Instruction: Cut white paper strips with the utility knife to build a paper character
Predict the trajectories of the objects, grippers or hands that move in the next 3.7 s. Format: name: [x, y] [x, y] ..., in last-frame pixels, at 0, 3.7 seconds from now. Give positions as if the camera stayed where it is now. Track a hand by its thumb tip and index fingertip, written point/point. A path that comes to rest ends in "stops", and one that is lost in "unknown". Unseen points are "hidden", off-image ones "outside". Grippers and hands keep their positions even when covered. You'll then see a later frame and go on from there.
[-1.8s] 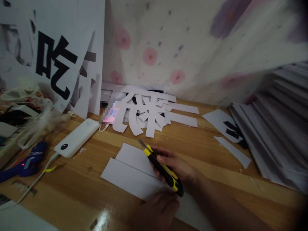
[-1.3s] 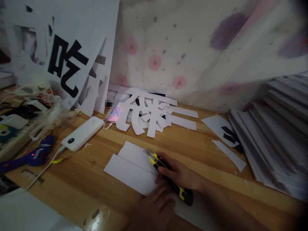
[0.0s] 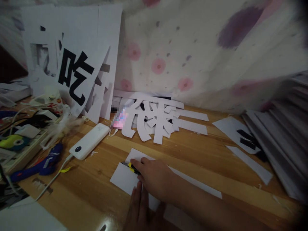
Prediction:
yellow and black utility knife: [134, 169] [176, 194]
right hand: [140, 175]/[131, 161] [187, 207]/[176, 186]

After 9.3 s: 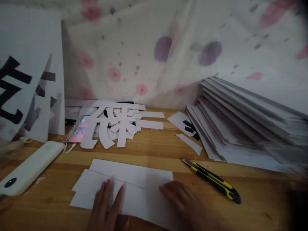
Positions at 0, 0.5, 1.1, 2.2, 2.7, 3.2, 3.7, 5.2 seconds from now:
yellow and black utility knife: [214, 181] [214, 181] [214, 181] [214, 181] [214, 181] [191, 182] [164, 182] [97, 177]
long narrow white paper strip: [135, 200] [147, 143] [166, 146] stops
wide white paper sheet: [132, 178] [134, 191] [125, 198] [131, 169] [133, 207] stops
left hand: [120, 209]/[123, 189] [89, 194]/[84, 174] [90, 189]/[85, 175] [115, 144]/[119, 144] [90, 164]/[85, 156] [112, 193]/[102, 173] [109, 201]/[104, 187] [113, 207]/[101, 185]
right hand: [175, 215]/[162, 187] [172, 169]/[168, 151] [133, 190]/[139, 174] [143, 156]/[142, 157] [157, 165]/[158, 160] unknown

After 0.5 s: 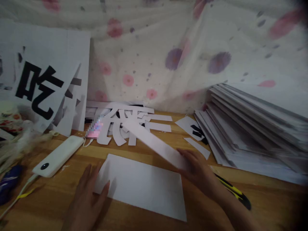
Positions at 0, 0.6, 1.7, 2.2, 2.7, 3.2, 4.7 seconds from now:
yellow and black utility knife: [232, 189] [232, 189] [232, 189] [232, 189] [203, 184] [172, 178] [111, 169]
long narrow white paper strip: [155, 144] [173, 147] stops
wide white paper sheet: [143, 186] [135, 190] [142, 164] [143, 197] stops
left hand: [105, 183]/[100, 165] [106, 178]/[101, 167] [129, 141]/[131, 142] [107, 157]/[102, 150] [124, 184]/[115, 167] [121, 191]/[117, 179] [125, 198]/[115, 177]
right hand: [180, 168]/[175, 151] [143, 185]/[147, 171] [152, 154]/[151, 155] [166, 164]/[165, 159] unknown

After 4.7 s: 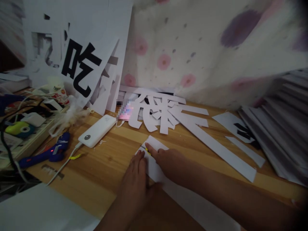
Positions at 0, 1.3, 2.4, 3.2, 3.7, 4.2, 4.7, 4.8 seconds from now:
yellow and black utility knife: [150, 150] [160, 159] [169, 159] [163, 159] [162, 158] [164, 160] stops
right hand: [164, 162]/[147, 145] [177, 168]/[156, 149] [179, 166]/[158, 148] [174, 170]/[157, 150] [172, 166]/[155, 149] [175, 168]/[158, 150] [177, 171]/[159, 151] [177, 171]/[159, 151]

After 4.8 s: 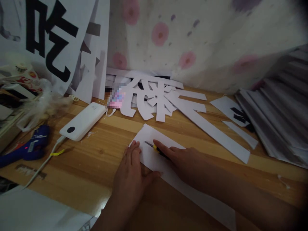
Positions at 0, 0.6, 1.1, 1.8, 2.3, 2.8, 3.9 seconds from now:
yellow and black utility knife: [160, 151] [161, 151] [160, 152] [161, 151] [163, 152] [167, 155] [173, 158]
right hand: [175, 160]/[155, 140] [175, 160]/[155, 140] [175, 161]/[155, 142] [170, 156]/[153, 139] [175, 158]/[156, 141] [177, 160]/[159, 142] [190, 165]/[166, 147]

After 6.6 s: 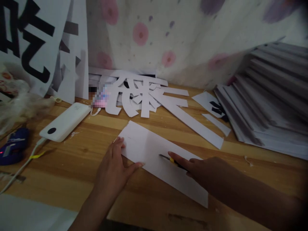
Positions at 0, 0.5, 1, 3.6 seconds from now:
yellow and black utility knife: [178, 164] [181, 166] [186, 169] [243, 202]
right hand: [196, 174]/[171, 155] [207, 176]/[173, 156] [205, 177]/[177, 157] [282, 210]/[223, 185]

